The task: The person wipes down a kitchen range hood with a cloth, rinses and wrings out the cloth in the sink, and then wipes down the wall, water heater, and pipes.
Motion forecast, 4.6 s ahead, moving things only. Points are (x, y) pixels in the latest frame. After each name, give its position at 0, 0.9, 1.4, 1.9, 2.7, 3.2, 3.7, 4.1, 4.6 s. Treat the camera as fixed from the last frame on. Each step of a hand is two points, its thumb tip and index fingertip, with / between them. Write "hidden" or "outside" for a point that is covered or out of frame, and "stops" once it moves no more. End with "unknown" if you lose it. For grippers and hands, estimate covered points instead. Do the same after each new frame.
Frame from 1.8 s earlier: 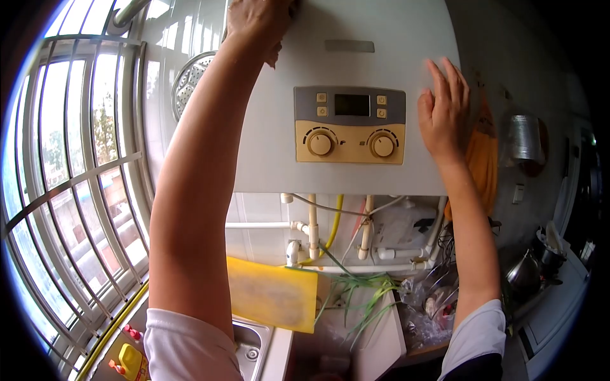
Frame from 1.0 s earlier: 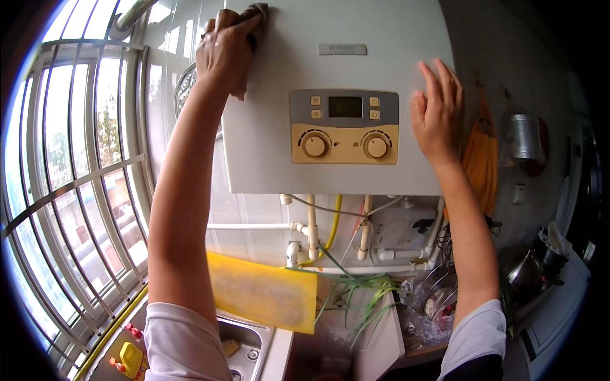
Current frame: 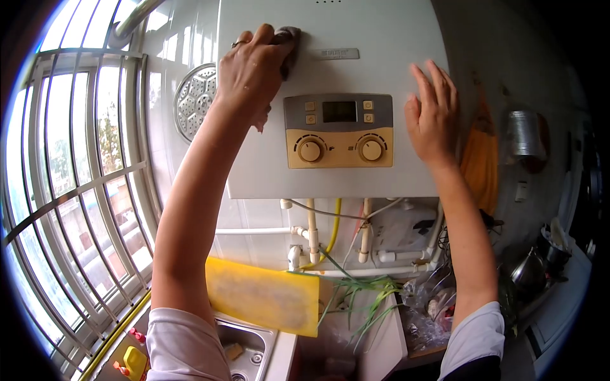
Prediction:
grey-purple cleaning cloth: (287, 51) (238, 35) (407, 82) (289, 39) (283, 63) (278, 59) (277, 59) (275, 60) (280, 42)
left hand: (276, 54)/(291, 44) (246, 47)/(252, 27) (372, 77)/(367, 33) (250, 88)/(226, 86) (253, 103)/(225, 90) (250, 105)/(221, 93) (250, 111)/(219, 94) (249, 115)/(216, 97) (242, 116)/(214, 99)
right hand: (415, 95)/(416, 67) (415, 95)/(416, 68) (412, 36)/(403, 23) (301, 37)/(286, 29) (235, 23)/(233, 22) (228, 22)/(231, 22) (234, 19)/(230, 18) (232, 21)/(230, 16) (246, 2)/outside

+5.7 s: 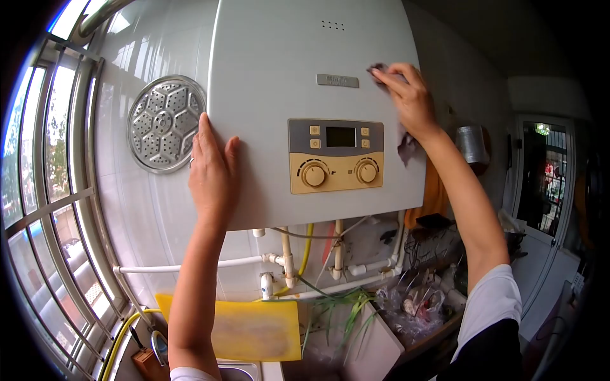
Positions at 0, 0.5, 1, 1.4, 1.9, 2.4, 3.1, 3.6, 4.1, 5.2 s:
grey-purple cleaning cloth: (398, 112) (352, 139) (344, 139) (286, 154) (272, 222) (399, 219) (395, 153) (423, 100) (428, 88) (396, 17)
left hand: (234, 138)/(201, 114) (231, 143)/(200, 117) (235, 157)/(203, 127) (238, 168)/(197, 137) (180, 196)/(180, 181) (263, 236)/(266, 224) (395, 199)/(415, 187) (410, 177)/(426, 151) (459, 140)/(443, 99) (398, 17)/outside
right hand: (391, 81)/(375, 70) (327, 83)/(308, 78) (318, 82)/(300, 76) (251, 91)/(240, 83) (289, 230)/(274, 217) (403, 208)/(399, 191) (406, 157)/(393, 144) (421, 99)/(425, 92) (444, 103)/(428, 90) (408, 124)/(433, 103)

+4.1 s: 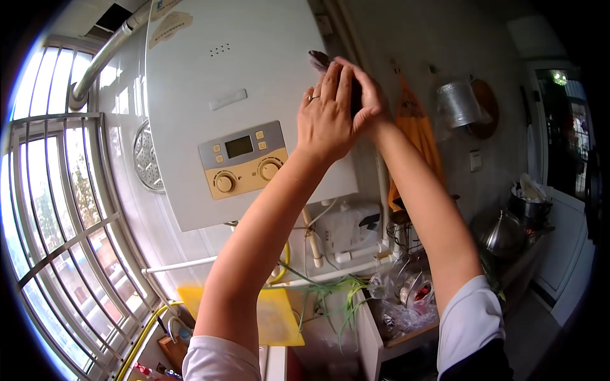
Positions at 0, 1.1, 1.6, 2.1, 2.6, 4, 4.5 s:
grey-purple cleaning cloth: (322, 63) outside outside outside outside (317, 34) (328, 91)
left hand: (373, 107)/(341, 67) outside outside outside outside (337, 57)/(314, 34) (345, 65)/(322, 37)
right hand: (356, 68)/(337, 61) (316, 108)/(343, 74) (317, 110)/(340, 76) (317, 110)/(341, 75) (319, 111)/(343, 75) (302, 44)/(302, 32) (318, 96)/(317, 92)

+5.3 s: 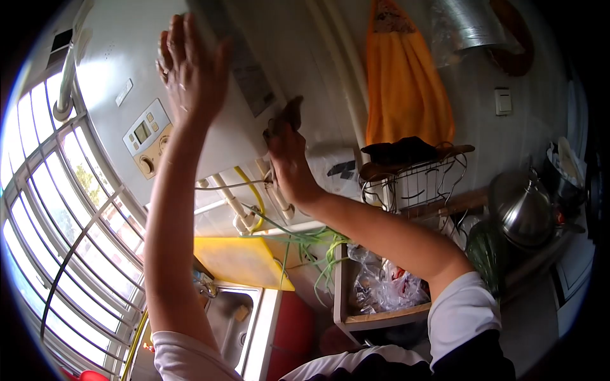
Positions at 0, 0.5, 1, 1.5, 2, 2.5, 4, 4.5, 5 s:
grey-purple cleaning cloth: (287, 118) (285, 119) (272, 104) (221, 175) (146, 212) (176, 272) (148, 202) (151, 155) (151, 129)
left hand: (225, 40)/(190, 13) (229, 75)/(201, 41) (194, 140)/(188, 111) (244, 252)/(241, 240) (200, 258)/(197, 244) (178, 274)/(174, 261) (151, 214)/(150, 198) (148, 164)/(160, 147) (141, 133)/(158, 119)
right hand: (267, 146)/(276, 123) (284, 107)/(274, 114) (265, 131)/(260, 112) (238, 179)/(226, 178) (167, 214)/(163, 215) (195, 286)/(182, 276) (172, 183)/(158, 190) (172, 184)/(158, 191) (169, 187)/(158, 192)

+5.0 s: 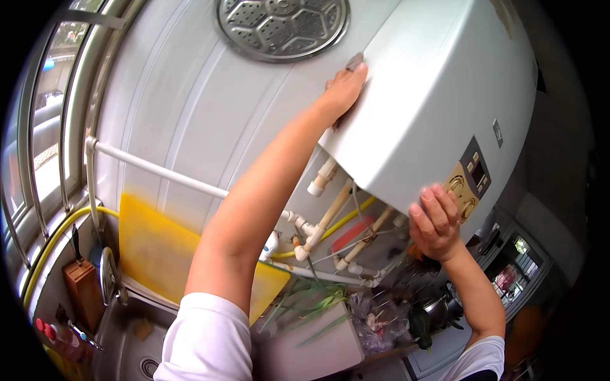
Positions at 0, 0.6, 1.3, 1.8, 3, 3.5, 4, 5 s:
grey-purple cleaning cloth: (354, 67) (406, 35) (403, 132) (323, 124) (285, 109) (309, 143) (316, 150) (315, 157)
left hand: (368, 63)/(356, 68) (417, 12)/(416, 34) (393, 169)/(408, 137) (307, 130)/(316, 119) (274, 136)/(291, 118) (308, 168)/(321, 153) (304, 173)/(318, 161) (304, 173)/(314, 166)
right hand: (418, 214)/(411, 206) (413, 219)/(408, 207) (416, 216)/(410, 207) (420, 214)/(411, 206) (417, 210)/(414, 203) (417, 211)/(414, 202) (396, 216)/(407, 185) (360, 253)/(350, 246)

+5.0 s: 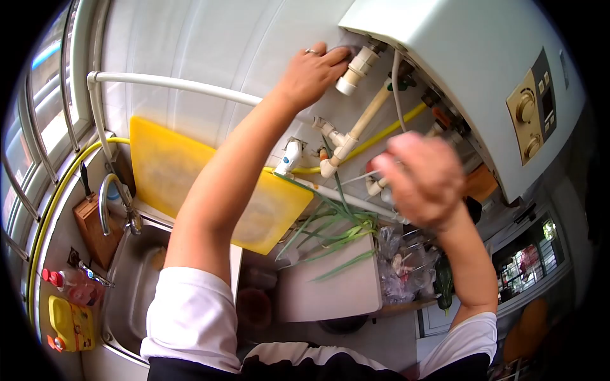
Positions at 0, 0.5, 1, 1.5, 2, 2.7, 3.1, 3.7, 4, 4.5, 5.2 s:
grey-purple cleaning cloth: (347, 52) (347, 43) (345, 42) (368, 62) (387, 83) (390, 87) (391, 85) (399, 90) (397, 93) (396, 99) (390, 93)
left hand: (332, 71)/(345, 63) (329, 68)/(347, 54) (329, 66)/(346, 59) (363, 87)/(374, 68) (375, 95)/(386, 78) (374, 99)/(384, 83) (378, 93)/(392, 80) (387, 98)/(406, 91) (386, 97)/(402, 94) (369, 104)/(389, 102) (394, 87)/(401, 76)
right hand: (399, 168)/(385, 154) (354, 157)/(345, 135) (360, 148)/(352, 127) (361, 152)/(352, 129) (358, 157)/(354, 129) (356, 156)/(366, 121) (354, 158)/(364, 125) (415, 153)/(415, 144) (414, 135)/(418, 111) (403, 124)/(402, 95) (404, 92)/(413, 83)

